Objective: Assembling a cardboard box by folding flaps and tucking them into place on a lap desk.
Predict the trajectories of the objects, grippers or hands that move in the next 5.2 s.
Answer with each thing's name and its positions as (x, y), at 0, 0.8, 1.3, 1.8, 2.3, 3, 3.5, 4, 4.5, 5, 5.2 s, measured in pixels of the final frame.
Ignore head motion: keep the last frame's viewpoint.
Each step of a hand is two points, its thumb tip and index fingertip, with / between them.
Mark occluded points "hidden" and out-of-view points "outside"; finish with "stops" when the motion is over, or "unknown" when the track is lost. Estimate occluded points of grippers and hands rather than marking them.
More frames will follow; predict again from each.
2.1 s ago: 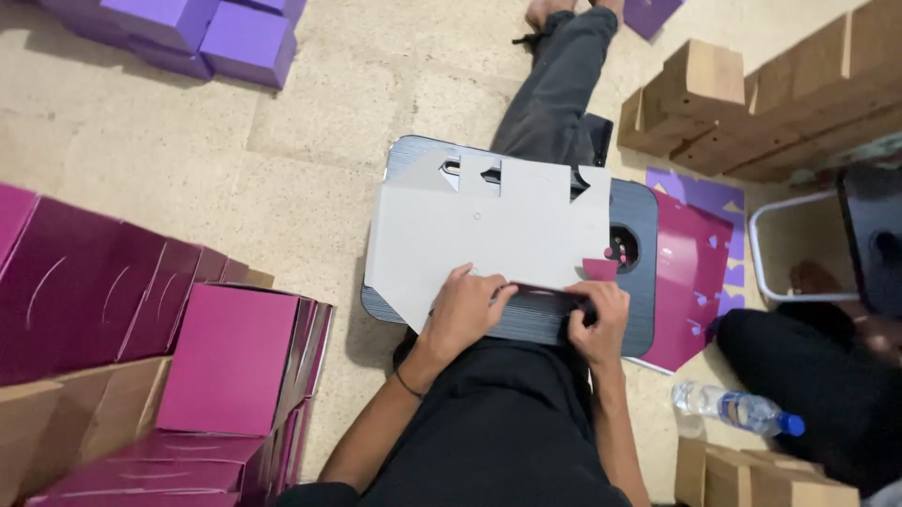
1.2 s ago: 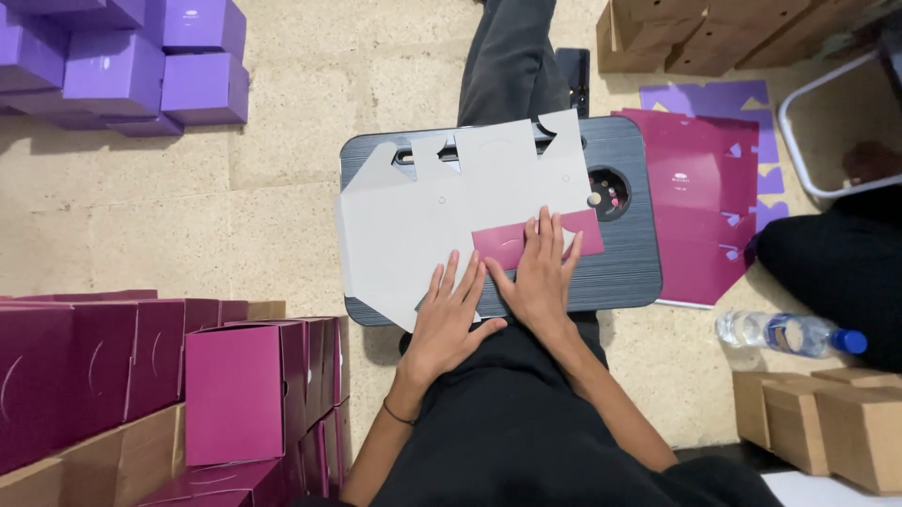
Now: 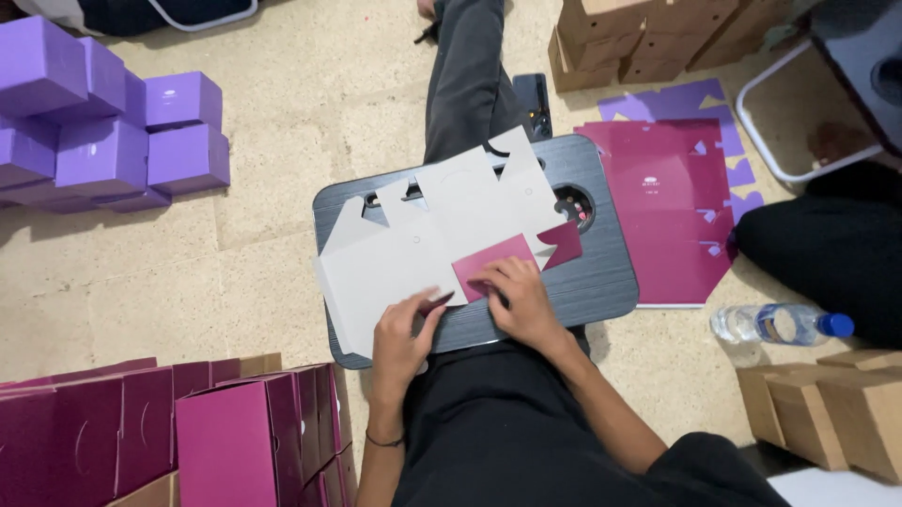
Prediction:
magenta cardboard box with white inside: (440, 237) (442, 237) (496, 214) (497, 197) (492, 190) (493, 189) (466, 259) (544, 158) (533, 221) (527, 246) (528, 243)
left hand: (444, 307)/(438, 290) (423, 309)/(401, 281) (482, 342)/(468, 289) (484, 313)/(477, 288) (453, 276)/(378, 243) (412, 282)/(395, 266) (324, 305)/(319, 299) (289, 316)/(259, 309) (435, 310)/(461, 280) (449, 312)/(441, 287) (446, 299)/(417, 265)
right hand: (489, 290)/(472, 282) (453, 296)/(464, 277) (513, 260)/(527, 248) (502, 265)/(515, 244) (473, 267)/(488, 256) (480, 261)/(490, 258) (554, 268)/(575, 232) (605, 181)/(612, 178) (540, 269)/(552, 267) (516, 313)/(525, 307) (469, 304)/(465, 287)

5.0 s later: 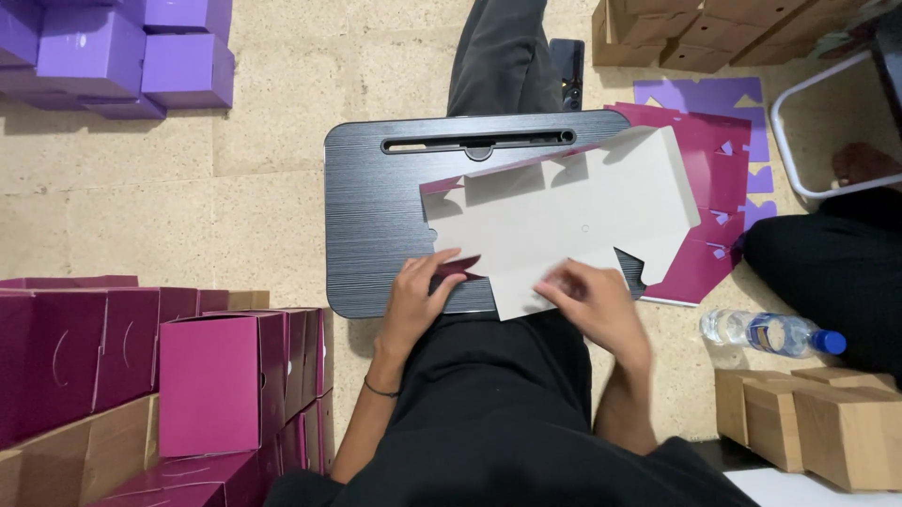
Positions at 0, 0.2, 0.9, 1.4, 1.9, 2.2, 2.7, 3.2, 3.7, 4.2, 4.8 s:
magenta cardboard box with white inside: (557, 223) (558, 220) (556, 213) (558, 215) (520, 222) (519, 214) (518, 211) (517, 209) (514, 209) (452, 228) (454, 224)
left hand: (464, 277)/(460, 251) (462, 264)/(439, 224) (450, 250)/(435, 235) (446, 248)/(429, 229) (401, 249)/(407, 238) (425, 262)/(434, 257) (451, 249)/(434, 250) (450, 250)/(435, 252) (448, 250)/(435, 251) (380, 270)/(409, 264) (468, 263)/(452, 263)
right hand: (535, 289)/(544, 284) (485, 273)/(484, 255) (451, 268)/(491, 217) (493, 258)/(521, 219) (494, 315)/(482, 286) (497, 246)/(514, 213) (447, 261)/(499, 204) (493, 257)/(547, 196) (517, 252)/(557, 202) (501, 320)/(483, 277) (485, 261)/(505, 228)

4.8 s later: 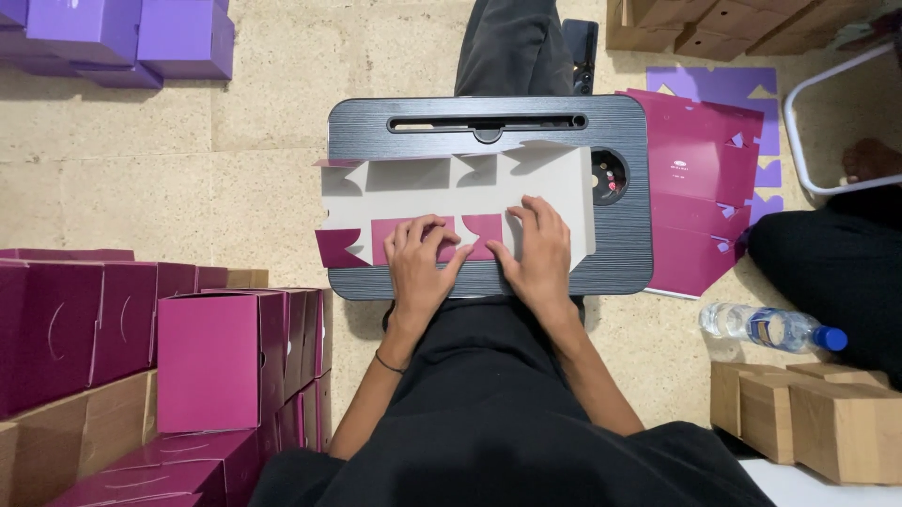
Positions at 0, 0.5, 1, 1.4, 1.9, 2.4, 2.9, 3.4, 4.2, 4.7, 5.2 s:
magenta cardboard box with white inside: (458, 206) (458, 203) (407, 200) (406, 201) (410, 191) (411, 192) (418, 191) (537, 204) (408, 138) (454, 151) (460, 168)
left hand: (471, 246)/(455, 245) (470, 244)/(455, 244) (414, 241)/(412, 234) (429, 257)/(458, 246) (478, 245)/(464, 230) (478, 240)/(465, 222) (482, 265)/(477, 228) (359, 214)/(357, 192) (403, 211)/(392, 207) (446, 249)/(444, 238) (462, 215)/(463, 214)
right hand: (488, 244)/(510, 212) (488, 253)/(506, 209) (499, 307)/(492, 261) (492, 286)/(488, 265) (498, 240)/(513, 223) (494, 247)/(539, 198) (542, 233)/(561, 233) (687, 187)/(690, 195) (559, 251)/(571, 240) (565, 234)/(557, 235) (567, 230)/(561, 232)

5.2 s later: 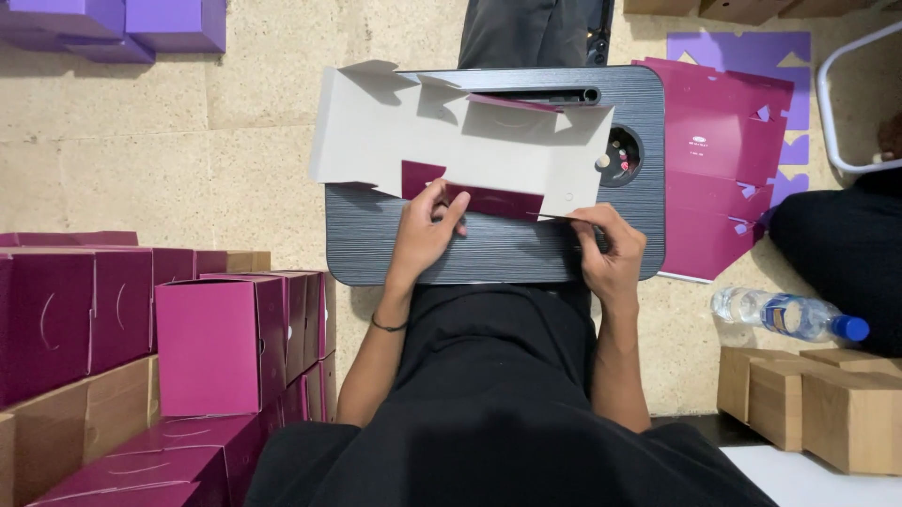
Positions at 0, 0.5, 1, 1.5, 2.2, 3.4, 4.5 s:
magenta cardboard box with white inside: (462, 148) (446, 166) stops
left hand: (464, 198)/(466, 197) (462, 211)/(464, 222) (470, 220)/(471, 228) (474, 222)/(475, 229) (479, 222)/(477, 231) (470, 225)/(473, 231) (468, 223)/(457, 191)
right hand: (575, 215)/(569, 217) (556, 216)/(564, 207) (560, 219)/(558, 209) (563, 222)/(561, 215) (563, 215)/(564, 217) (560, 230)/(576, 213) (556, 221)/(563, 226)

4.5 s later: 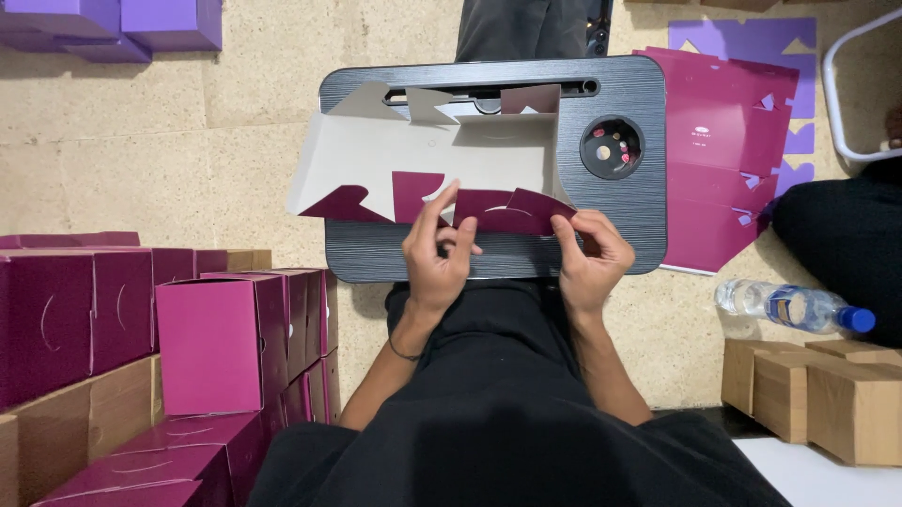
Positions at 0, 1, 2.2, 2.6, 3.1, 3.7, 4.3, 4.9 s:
magenta cardboard box with white inside: (444, 161) (458, 153) (480, 153) (479, 153) (515, 162) (474, 193) (471, 170) (495, 162)
left hand: (467, 220)/(455, 187) (458, 214)/(443, 201) (473, 220)/(489, 211) (463, 222)/(469, 217) (487, 239)/(495, 234) (359, 196)/(371, 187) (446, 245)/(456, 224) (462, 227)/(465, 227)
right hand: (556, 216)/(563, 222) (541, 229)/(554, 237) (505, 243)/(517, 226) (505, 237)/(510, 237) (501, 236)/(513, 241) (565, 244)/(563, 246) (489, 267)/(498, 261) (520, 228)/(523, 222)

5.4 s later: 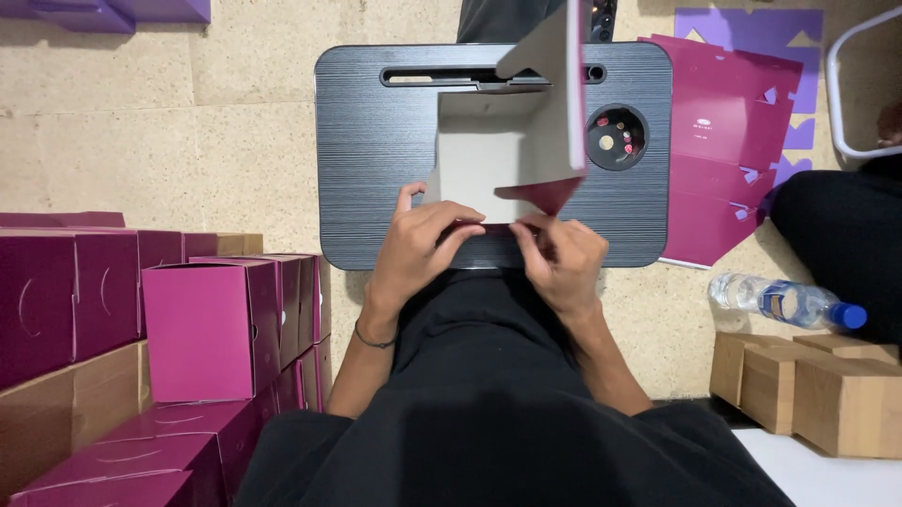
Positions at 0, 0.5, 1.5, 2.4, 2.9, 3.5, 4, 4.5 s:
magenta cardboard box with white inside: (505, 148) (508, 152) (498, 153) (524, 146) (536, 159) (531, 167) (526, 161) (531, 158)
left hand: (482, 227)/(481, 223) (481, 233)/(457, 229) (486, 242)/(480, 232) (460, 101)/(463, 45) (494, 137)/(480, 96) (469, 226)/(481, 163) (476, 221)/(476, 184) (474, 213)/(476, 190)
right hand: (517, 224)/(525, 230) (526, 217)/(532, 229) (523, 221)/(535, 219) (596, 171)/(630, 121) (605, 167)/(620, 125) (593, 231)/(598, 169) (584, 209)/(587, 190) (594, 207)/(590, 194)

